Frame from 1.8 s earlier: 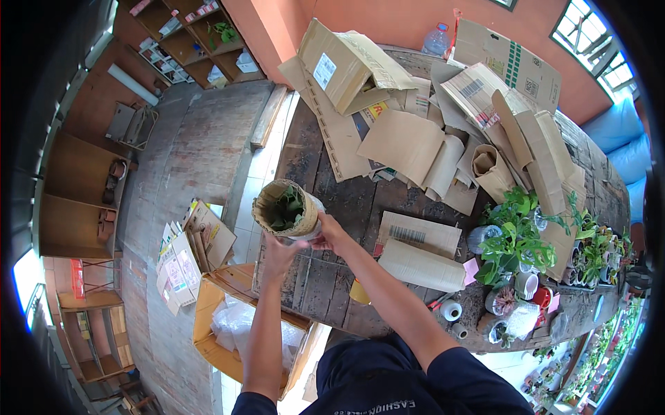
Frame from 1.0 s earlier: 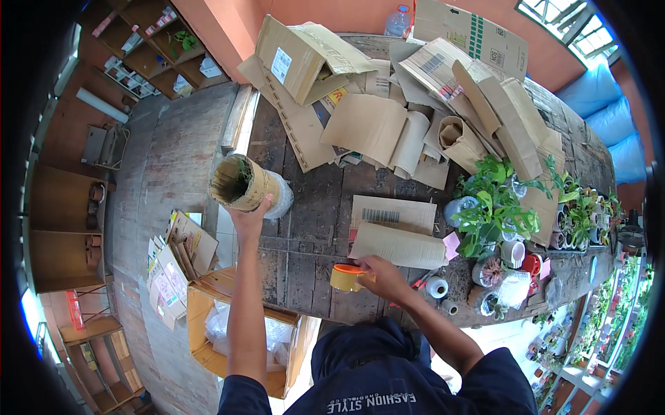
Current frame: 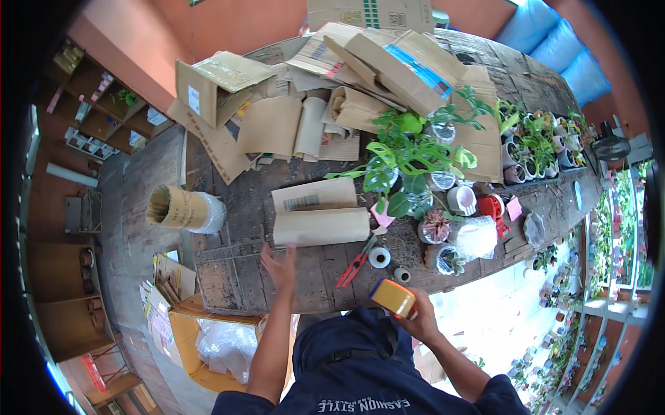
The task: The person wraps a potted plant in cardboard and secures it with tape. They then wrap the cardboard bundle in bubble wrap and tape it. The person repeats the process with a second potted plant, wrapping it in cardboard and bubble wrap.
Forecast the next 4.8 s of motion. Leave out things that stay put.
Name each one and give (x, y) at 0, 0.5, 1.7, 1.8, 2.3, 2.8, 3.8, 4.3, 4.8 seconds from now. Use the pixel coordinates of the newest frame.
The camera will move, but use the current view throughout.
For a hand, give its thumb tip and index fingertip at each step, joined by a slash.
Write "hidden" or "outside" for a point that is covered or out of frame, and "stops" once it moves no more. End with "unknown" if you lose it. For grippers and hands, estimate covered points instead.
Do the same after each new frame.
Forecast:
orange tape dispenser with brown tape: (393, 298) (418, 276) stops
curled plain cardboard piece: (320, 216) (304, 208) (275, 252) (277, 251) (281, 241) (279, 257) (265, 214) (291, 195) (291, 195)
small potted cactus in plastic wrap: (444, 259) (444, 259) (445, 259) (446, 260) (454, 262) (437, 252) (448, 272) (444, 269) (443, 269)
left hand: (290, 246)/(266, 244) (260, 246)/(259, 230) (233, 272)/(239, 272) (238, 267)/(238, 268) (245, 267)/(240, 259) (248, 267)/(233, 261) (230, 238)/(224, 241) (404, 112)/(394, 92) (380, 100)/(365, 95)
right hand: (395, 314)/(405, 292) (408, 290)/(426, 282) (428, 267)/(453, 257) (430, 268)/(453, 257) (439, 272)/(463, 255) (430, 269)/(440, 251) (435, 284)/(454, 266) (430, 284)/(450, 267) (426, 288)/(448, 268)

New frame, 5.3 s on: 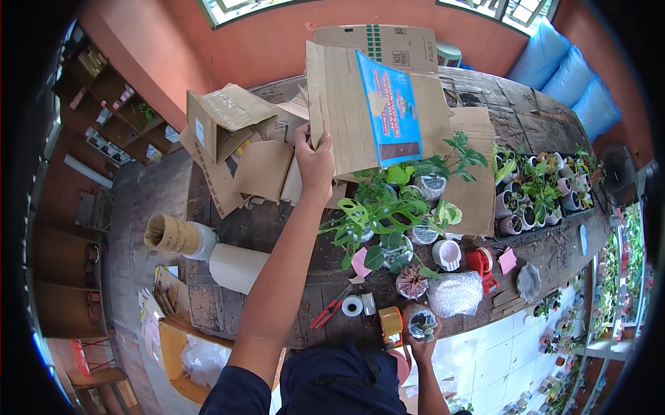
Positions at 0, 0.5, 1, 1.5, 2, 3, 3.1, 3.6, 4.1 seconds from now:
curled plain cardboard piece: (237, 268) (237, 268) hidden hidden hidden hidden hidden (284, 281) (305, 210)
small potted cactus in plastic wrap: (420, 322) (426, 320) (374, 316) (269, 320) (266, 313) (255, 363) (244, 371) (230, 368) (223, 398)
cardboard sheet with blue printed label: (379, 109) (262, 169) (257, 250) (265, 247) (265, 250) (244, 278) (230, 281) (183, 289) (182, 281)
left hand: (327, 135)/(316, 126) (213, 253)/(208, 240) (237, 321)/(237, 311) (250, 324)/(251, 311) (280, 332)/(255, 307) (269, 385)/(253, 347) (253, 396)/(242, 360) (241, 404)/(218, 360) outside/(219, 379)
right hand: (407, 334)/(432, 316) (414, 332)/(440, 314) (367, 339)/(381, 303) (272, 329)/(268, 300) (267, 314)/(270, 294) (311, 265)/(308, 255) (295, 280)/(295, 256) (281, 278)/(278, 243) (304, 232)/(318, 201)

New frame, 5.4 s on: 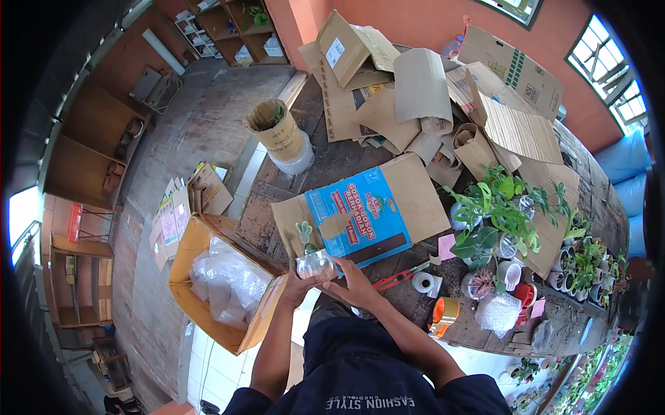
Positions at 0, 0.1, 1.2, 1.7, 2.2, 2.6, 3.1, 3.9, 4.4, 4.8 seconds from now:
small potted cactus in plastic wrap: (315, 266) (313, 265) (311, 257) (309, 251) (308, 252) (309, 253) (310, 253) (313, 247) (350, 232) (327, 230)
long strip of bubble wrap: hidden hidden hidden hidden hidden hidden hidden hidden (264, 283) (249, 277)
left hand: (321, 278)/(310, 256) (320, 277)/(307, 256) (327, 259)/(307, 243) (328, 264)/(297, 248) (319, 258)/(293, 249) (312, 257)/(289, 253) (313, 258)/(279, 251) (252, 276)/(257, 273) (262, 283)/(261, 285) (258, 297)/(260, 290)
right hand: (326, 287)/(335, 258) (323, 286)/(332, 259) (323, 277)/(338, 252) (324, 266)/(332, 249) (314, 270)/(329, 245) (313, 276)/(327, 248) (376, 303)/(383, 288) (316, 265)/(338, 237) (355, 249)/(380, 238) (263, 285)/(269, 272)

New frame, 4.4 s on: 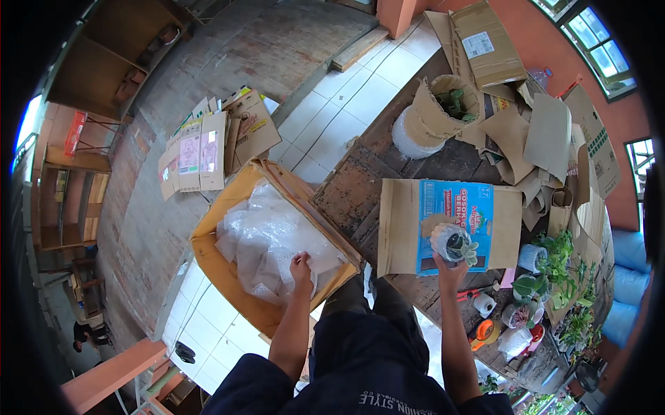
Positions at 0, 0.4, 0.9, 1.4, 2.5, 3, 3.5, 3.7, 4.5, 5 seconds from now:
small potted cactus in plastic wrap: (450, 243) (448, 243) (448, 243) (448, 243) (437, 239) (435, 252) (431, 251) (431, 251) (436, 248) (431, 249)
long strip of bubble wrap: (308, 254) (324, 264) (334, 268) (334, 254) (434, 261) (418, 259) (406, 254) (408, 253) (377, 251) (362, 254)
left hand: (306, 254)/(303, 255) (332, 291)/(333, 280) (319, 265)/(330, 271) (161, 263)/(159, 267) (431, 255)/(435, 230) (429, 249)/(425, 248) (411, 248)/(396, 248) (403, 249)/(390, 249) (436, 252)/(428, 233) (414, 233)/(407, 228)
right hand: (437, 255)/(462, 251) (349, 281)/(355, 264) (363, 281)/(369, 278) (481, 317)/(479, 313) (457, 267)/(460, 258) (447, 267)/(449, 263) (448, 260)/(452, 254) (449, 265)/(452, 257) (450, 265)/(449, 265) (445, 264)/(444, 261)

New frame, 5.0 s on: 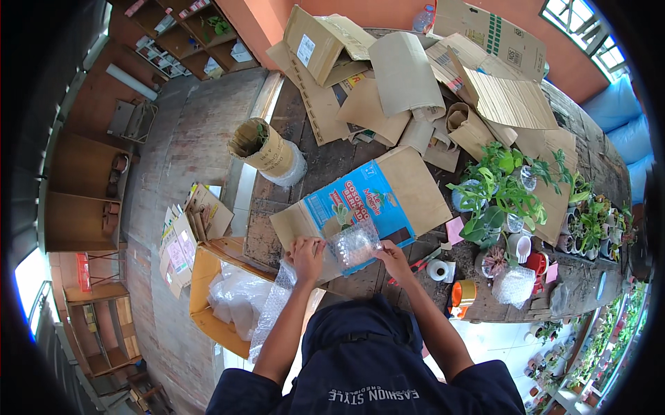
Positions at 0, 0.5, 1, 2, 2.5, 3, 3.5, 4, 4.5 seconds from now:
small potted cactus in plastic wrap: (353, 247) (353, 246) (340, 249) (331, 247) (334, 244) (331, 249) stops
long strip of bubble wrap: (288, 278) (294, 274) (288, 287) (288, 292) (291, 288) (298, 284) (300, 285) (301, 284) (291, 293)
left hand: (323, 242)/(317, 241) (364, 251)/(345, 245) (354, 253)/(336, 237) (345, 256)/(326, 236) (354, 253)/(346, 236) (348, 256)/(339, 237) stops
right hand: (375, 253)/(373, 250) (371, 256)/(371, 253) (358, 257)/(357, 245) (344, 239)/(347, 236) (353, 236)/(356, 231) (546, 286)/(546, 286) (536, 288)/(535, 290) (532, 300)/(532, 299) (529, 290)/(527, 293)

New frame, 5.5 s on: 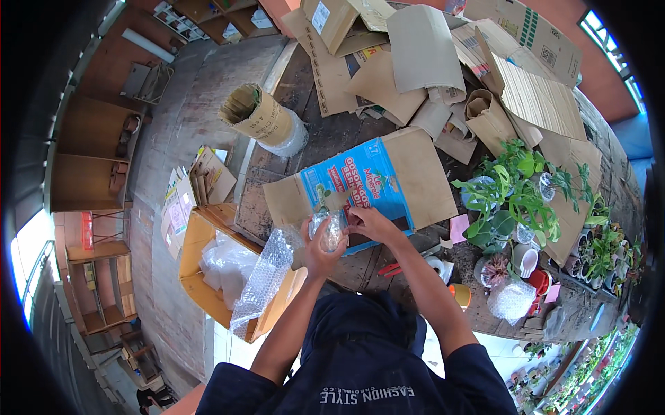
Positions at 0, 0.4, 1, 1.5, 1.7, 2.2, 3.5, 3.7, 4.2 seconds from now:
small potted cactus in plastic wrap: (328, 230) (333, 226) (340, 247) (303, 269) (303, 274) (277, 231) (351, 287) (360, 294) (368, 292)
long strip of bubble wrap: (270, 268) (270, 270) (278, 295) (260, 320) (267, 323) (319, 289) (354, 212) (350, 225) (356, 243)
left hand: (345, 243)/(329, 219) (352, 255)/(314, 221) (356, 285)/(308, 237) (281, 300)/(290, 243) (264, 304)/(284, 249) (250, 267)/(242, 209) (344, 284)/(339, 243) (333, 299)/(345, 268) (330, 281)/(352, 264)
right hand: (343, 232)/(353, 223) (333, 238)/(348, 214) (346, 275)/(367, 233) (341, 301)/(358, 227) (342, 294)/(331, 244) (336, 285)/(333, 271) (396, 181)/(367, 114) (369, 152)/(352, 100) (356, 160)/(327, 112)

